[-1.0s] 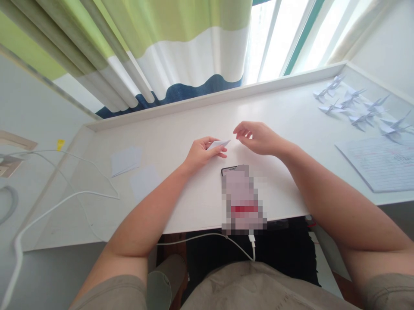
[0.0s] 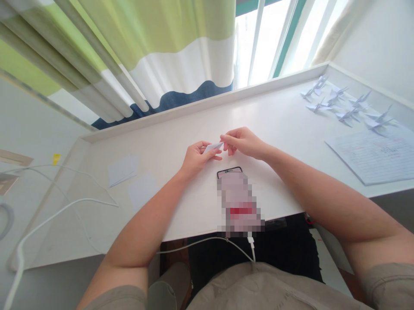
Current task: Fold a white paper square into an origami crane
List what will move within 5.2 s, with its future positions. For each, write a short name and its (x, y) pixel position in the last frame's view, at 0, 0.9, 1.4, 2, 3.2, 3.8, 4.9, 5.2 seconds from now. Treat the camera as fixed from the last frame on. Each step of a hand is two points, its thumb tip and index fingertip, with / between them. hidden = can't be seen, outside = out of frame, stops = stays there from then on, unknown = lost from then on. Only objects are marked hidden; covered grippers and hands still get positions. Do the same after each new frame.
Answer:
partly folded white origami paper: (214, 147) (216, 147) (215, 150) (215, 146) (215, 146) (216, 146) (218, 154) (218, 155)
left hand: (223, 149)/(214, 148) (221, 144)/(213, 149) (221, 145)/(217, 150) (223, 147)/(216, 149) (223, 148)/(217, 148) (223, 148)/(217, 150) (222, 148)/(220, 151) (222, 150)/(222, 152)

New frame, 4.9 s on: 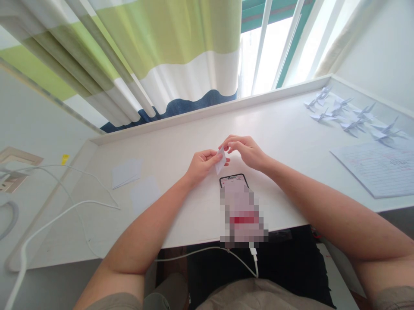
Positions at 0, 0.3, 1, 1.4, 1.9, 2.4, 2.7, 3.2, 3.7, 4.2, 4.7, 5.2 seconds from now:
partly folded white origami paper: (221, 160) (222, 161) (221, 160) (221, 154) (223, 151) (224, 149) (225, 149) (225, 151) (218, 150) (217, 155) (217, 151) (220, 151)
left hand: (225, 154)/(224, 157) (226, 156)/(225, 159) (227, 155)/(224, 158) (228, 157)/(224, 162) (231, 162)/(227, 166) (230, 160)/(226, 168) (231, 161)/(226, 169) (229, 159)/(226, 165) (219, 153)/(215, 159) (220, 152)/(217, 155) (220, 150)/(215, 148) (219, 153)/(212, 149)
right hand: (225, 144)/(222, 153) (218, 146)/(222, 154) (216, 151)/(221, 154) (215, 148)/(224, 156) (215, 147)/(224, 155) (217, 143)/(221, 150) (217, 144)/(221, 153) (213, 148)/(222, 155) (220, 143)/(224, 150) (216, 153)/(220, 155) (216, 149)/(222, 151) (215, 158)/(219, 147)

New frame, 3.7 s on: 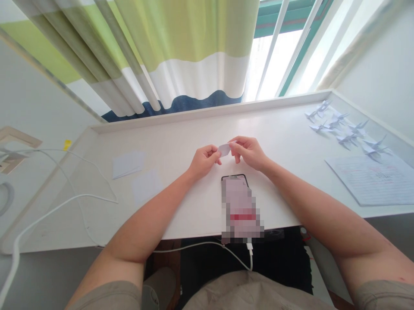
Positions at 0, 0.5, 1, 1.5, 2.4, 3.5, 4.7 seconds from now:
left hand: (224, 153)/(219, 158) (225, 151)/(221, 154) (225, 150)/(220, 147) (224, 152)/(217, 148) (222, 160)/(221, 163) (220, 158)/(222, 161) (218, 159)/(221, 162)
right hand: (227, 143)/(228, 150) (222, 152)/(225, 154) (223, 148)/(226, 151) (220, 156)/(223, 147) (224, 160)/(225, 163) (223, 156)/(225, 160) (222, 156)/(223, 160)

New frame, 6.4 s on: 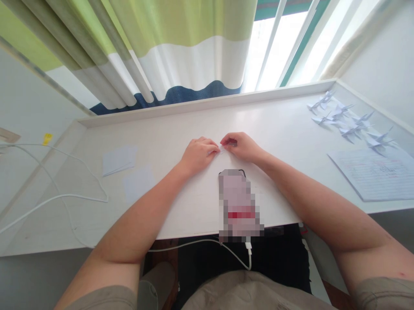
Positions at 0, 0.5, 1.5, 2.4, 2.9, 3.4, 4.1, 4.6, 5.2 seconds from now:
left hand: (215, 151)/(220, 154) (212, 153)/(219, 159) (217, 156)/(218, 157) (218, 150)/(218, 147) (222, 148)/(218, 151) (223, 149)/(218, 151) (224, 151)/(220, 154) (223, 150)/(219, 153) (223, 147)/(221, 155)
right hand: (226, 147)/(221, 147) (227, 151)/(220, 151) (226, 154)/(221, 156) stops

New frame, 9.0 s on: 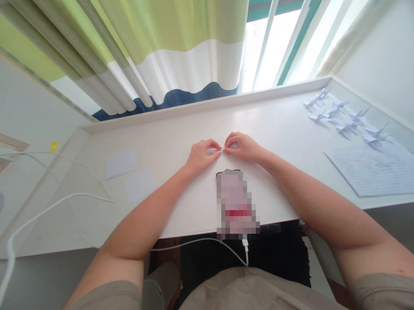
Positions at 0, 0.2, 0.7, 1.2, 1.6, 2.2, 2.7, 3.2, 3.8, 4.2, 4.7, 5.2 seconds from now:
partly folded white origami paper: (222, 151) (222, 150) (223, 149) (223, 150) (222, 151) (219, 149) (218, 141) (217, 145) stops
left hand: (219, 153)/(220, 151) (221, 152)/(220, 154) (219, 152)/(221, 150) (219, 151)/(221, 150) (219, 151)/(221, 150) (214, 144)/(208, 147) (219, 143)/(218, 147) (222, 148)/(218, 152) (220, 145)/(216, 154) (221, 142)/(216, 150) (214, 142)/(214, 152) (218, 142)/(214, 149)
right hand: (224, 151)/(226, 153) (224, 150)/(227, 153) (224, 150)/(222, 150) (225, 152)/(221, 150) (226, 152)/(223, 154) (224, 149)/(223, 149) (217, 142)/(220, 140) (218, 149)/(222, 147) (217, 143)/(220, 151) (215, 142)/(220, 149) (217, 144)/(221, 151) (216, 146)/(221, 151)

